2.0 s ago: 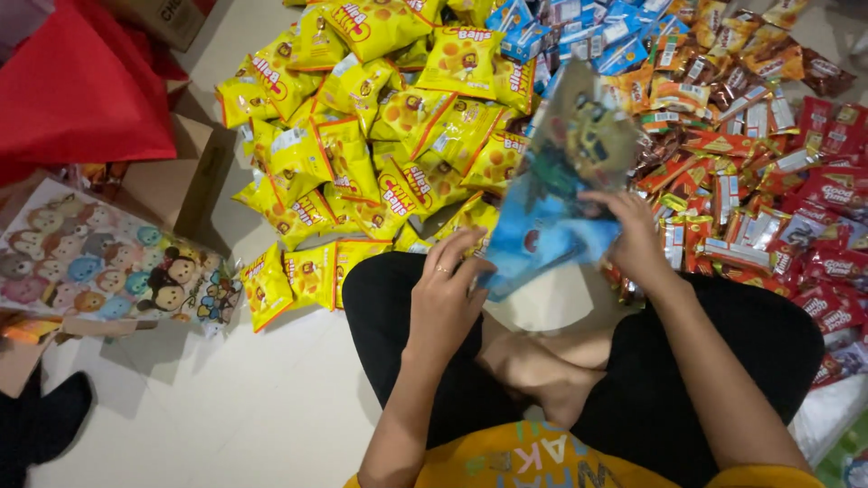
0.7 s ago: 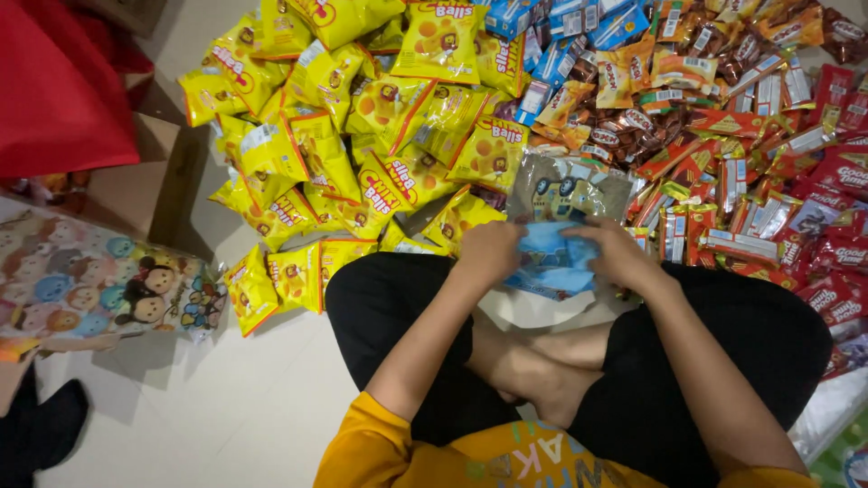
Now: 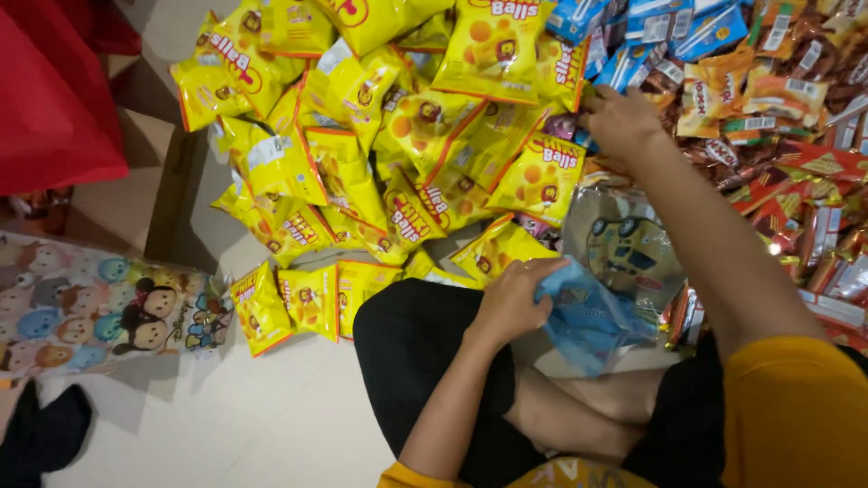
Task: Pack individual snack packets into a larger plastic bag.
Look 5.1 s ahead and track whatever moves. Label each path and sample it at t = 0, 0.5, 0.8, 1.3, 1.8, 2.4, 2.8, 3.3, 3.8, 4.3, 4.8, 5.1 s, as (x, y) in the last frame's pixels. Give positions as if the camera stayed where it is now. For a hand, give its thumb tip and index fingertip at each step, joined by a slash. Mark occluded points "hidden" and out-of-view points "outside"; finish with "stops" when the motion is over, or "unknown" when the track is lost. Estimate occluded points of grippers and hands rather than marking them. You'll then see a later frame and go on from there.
blue Tayo plastic gift bag: (608, 282) (617, 285) (630, 297) (635, 273) (615, 284) (602, 289) (616, 270) (613, 269) (614, 281) stops
small blue milk carton: hidden (628, 137) (616, 312) (592, 326) stops
orange-yellow snack packet: hidden hidden hidden (669, 210) (647, 183) (623, 270) (598, 311) (577, 309) (590, 316) (590, 316) (590, 316) hidden
red and gold wafer packet: hidden hidden hidden hidden hidden hidden hidden (772, 249) (763, 224) (765, 216) (781, 256) (617, 333)
left hand: (545, 301)/(571, 261) (548, 312)/(573, 267) (575, 327)/(598, 279) (577, 328)/(608, 282) (571, 317)/(592, 281) (569, 313)/(582, 278) (556, 322)/(583, 280) (555, 316)/(576, 264) (558, 317)/(573, 264) (559, 319)/(575, 268) (553, 324)/(575, 271) (554, 327)/(576, 271)
right hand: (606, 143)/(579, 122) (623, 162)/(648, 126) (626, 327)/(633, 276) (606, 330)/(600, 303) (639, 217)/(645, 192) (629, 285)/(639, 256) (620, 320)/(619, 303) (591, 311)/(588, 304) (747, 216)/(752, 212) (751, 225)/(773, 229) (739, 267)/(759, 265) (594, 325)/(601, 317)

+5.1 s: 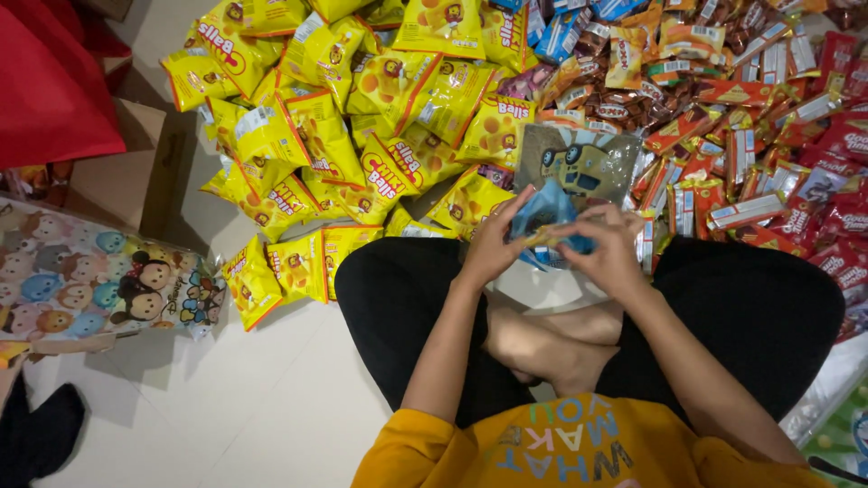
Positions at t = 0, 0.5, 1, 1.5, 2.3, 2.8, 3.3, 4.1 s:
blue Tayo plastic gift bag: (570, 187) (566, 188) (568, 191) (572, 191) (573, 197) (577, 199) (576, 203) (562, 203)
red and gold wafer packet: (576, 233) (550, 218) (545, 225) (549, 232) (556, 235) stops
red Good Time cookie packet: hidden hidden hidden hidden hidden (810, 193) (828, 190) (622, 133)
left hand: (522, 241)/(535, 184) (525, 247)/(539, 188) (527, 243)/(542, 187) (532, 248)/(549, 195) (527, 242)/(542, 186) stops
right hand: (560, 242)/(564, 232) (549, 236)/(555, 224) (578, 229)/(576, 221) (586, 230)/(580, 231) (582, 220)/(573, 221) (770, 209)/(810, 225) (834, 205)/(840, 205) (621, 159)/(624, 147)

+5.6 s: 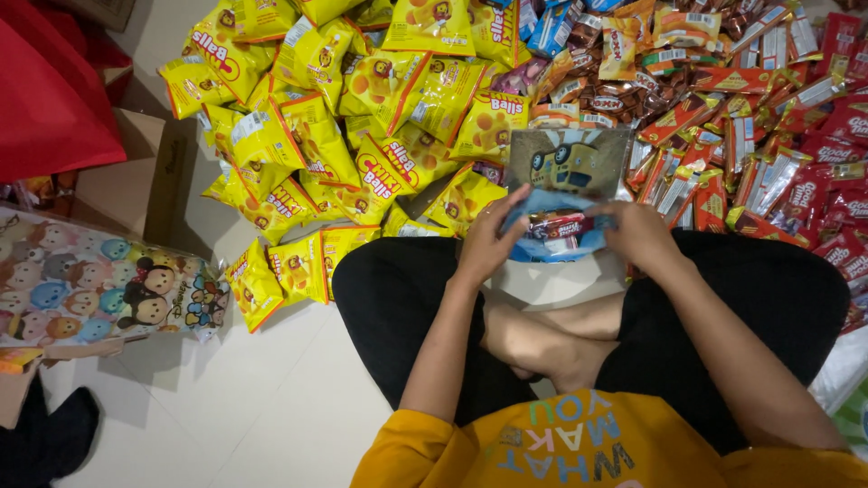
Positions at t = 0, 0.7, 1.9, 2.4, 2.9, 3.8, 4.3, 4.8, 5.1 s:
blue Tayo plastic gift bag: (563, 194) (587, 193) (576, 191) stops
small wrapped candies: hidden (494, 198) (489, 194) (489, 194) (494, 178) (546, 204) (543, 192) (555, 196) (557, 198)
yellow Chiki Balls packet: (462, 201) (421, 207) (429, 213) stops
left hand: (523, 220)/(526, 187) (466, 199)/(463, 177) (483, 200)/(490, 188) (493, 200)/(496, 189) (492, 175)/(492, 157) (561, 202)/(565, 195) (538, 203)/(525, 176) (549, 202)/(537, 180) (553, 207)/(541, 183)
right hand: (604, 237)/(588, 219) (622, 251)/(619, 221) (611, 235)/(612, 208) (612, 238)/(610, 210) (608, 227)/(605, 201) (609, 235)/(599, 206) stops

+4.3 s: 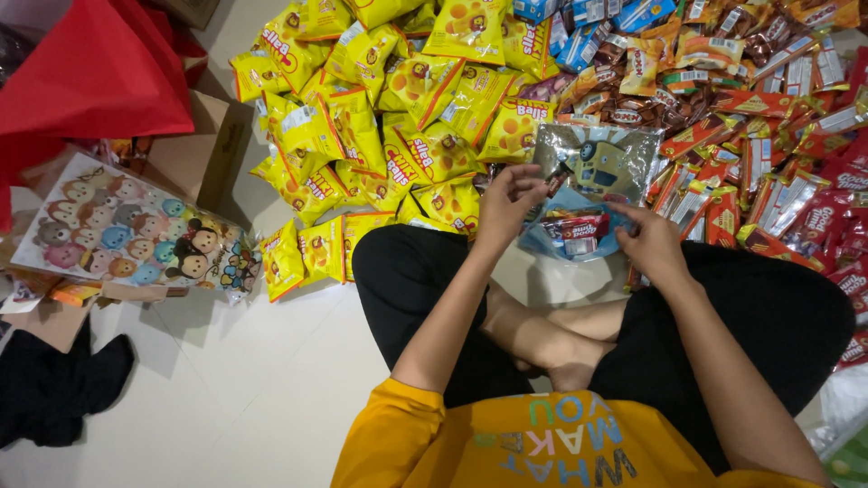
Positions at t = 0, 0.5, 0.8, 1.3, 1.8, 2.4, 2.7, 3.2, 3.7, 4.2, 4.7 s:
blue Tayo plastic gift bag: (590, 190) (586, 190) (587, 190) (586, 194) (587, 188) (586, 192) (585, 194) (587, 194) (591, 200) (593, 170) (595, 188)
yellow Chiki Balls packet: (452, 203) (452, 203) (452, 203) (458, 207) (485, 208) (475, 183) (467, 130) (475, 144) (548, 116) (573, 198) (582, 223)
left hand: (548, 192)/(538, 168) (556, 189)/(548, 169) (560, 195)/(551, 173) (446, 198)/(420, 192) (490, 205)/(459, 199) (485, 177)/(459, 164) (483, 135)/(462, 121) (493, 122)/(469, 113) (534, 143)/(527, 133) (552, 211)/(542, 192) (561, 239)/(538, 213)
right hand: (615, 234)/(607, 206) (614, 232)/(604, 203) (614, 233)/(604, 204) (617, 235)/(610, 206) (617, 234)/(611, 208) (613, 238)/(607, 209) (614, 240)/(606, 209) (614, 241)/(606, 210) (614, 240)/(607, 207) (614, 243)/(620, 225) (613, 249)/(615, 215)

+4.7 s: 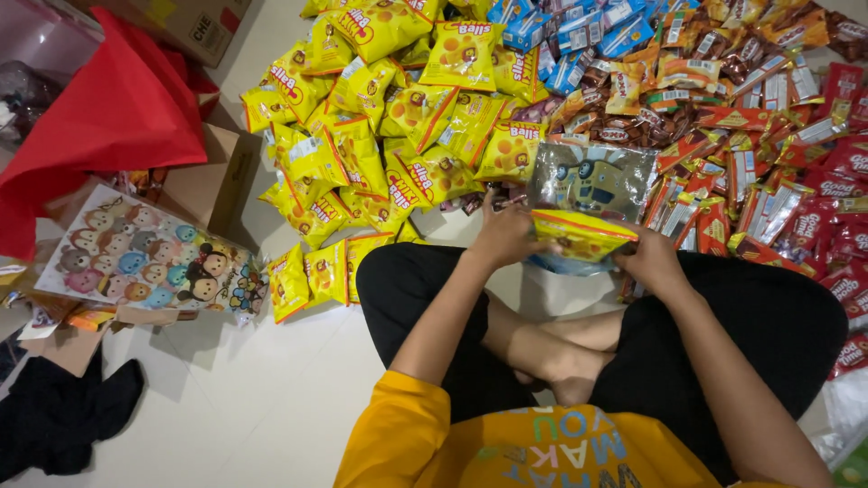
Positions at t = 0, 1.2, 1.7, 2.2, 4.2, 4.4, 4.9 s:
blue Tayo plastic gift bag: (590, 201) (592, 123) (547, 52) (463, 78) (212, 249) (200, 264) (171, 265)
left hand: (559, 249)/(537, 226) (478, 82)/(481, 87) unknown
right hand: (612, 259)/(612, 226) (738, 63)/(698, 22) (536, 215)/(539, 138) (476, 228)/(469, 195) (572, 229)/(547, 228) (560, 218)/(541, 218) (595, 222)/(595, 219)

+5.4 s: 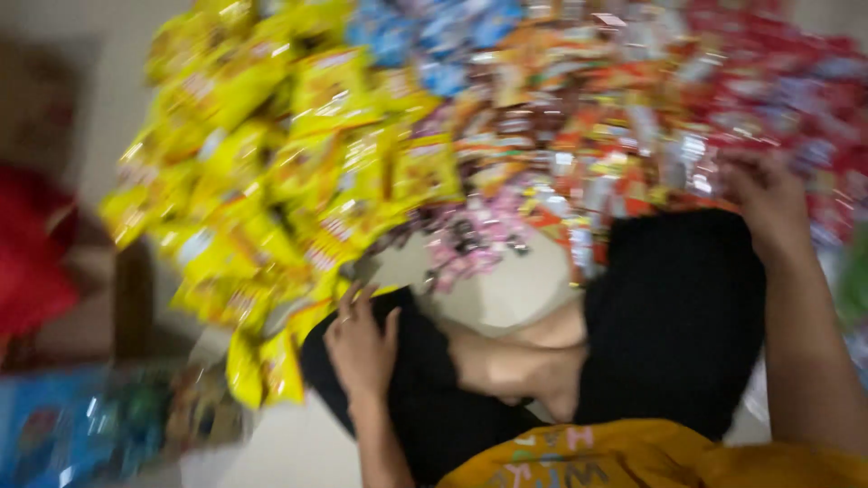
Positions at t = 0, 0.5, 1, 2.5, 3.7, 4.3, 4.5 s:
green Doraemon plastic gift bag: hidden outside outside (454, 222) (485, 221) (481, 216) (485, 240)
small blue milk carton: hidden hidden hidden hidden (462, 13) (458, 25) (441, 195)
left hand: (395, 309)/(374, 290) (400, 303)/(387, 289) (399, 306)/(389, 292) (407, 304)/(415, 297) (433, 248)/(445, 231) (435, 241)/(447, 224) (439, 252)/(447, 231)
right hand: (719, 173)/(720, 160) (817, 291)/(858, 286) (857, 292)/outside (519, 317)/(469, 248) (467, 49)/(435, 23) (446, 71)/(452, 50) (467, 209)/(461, 187)

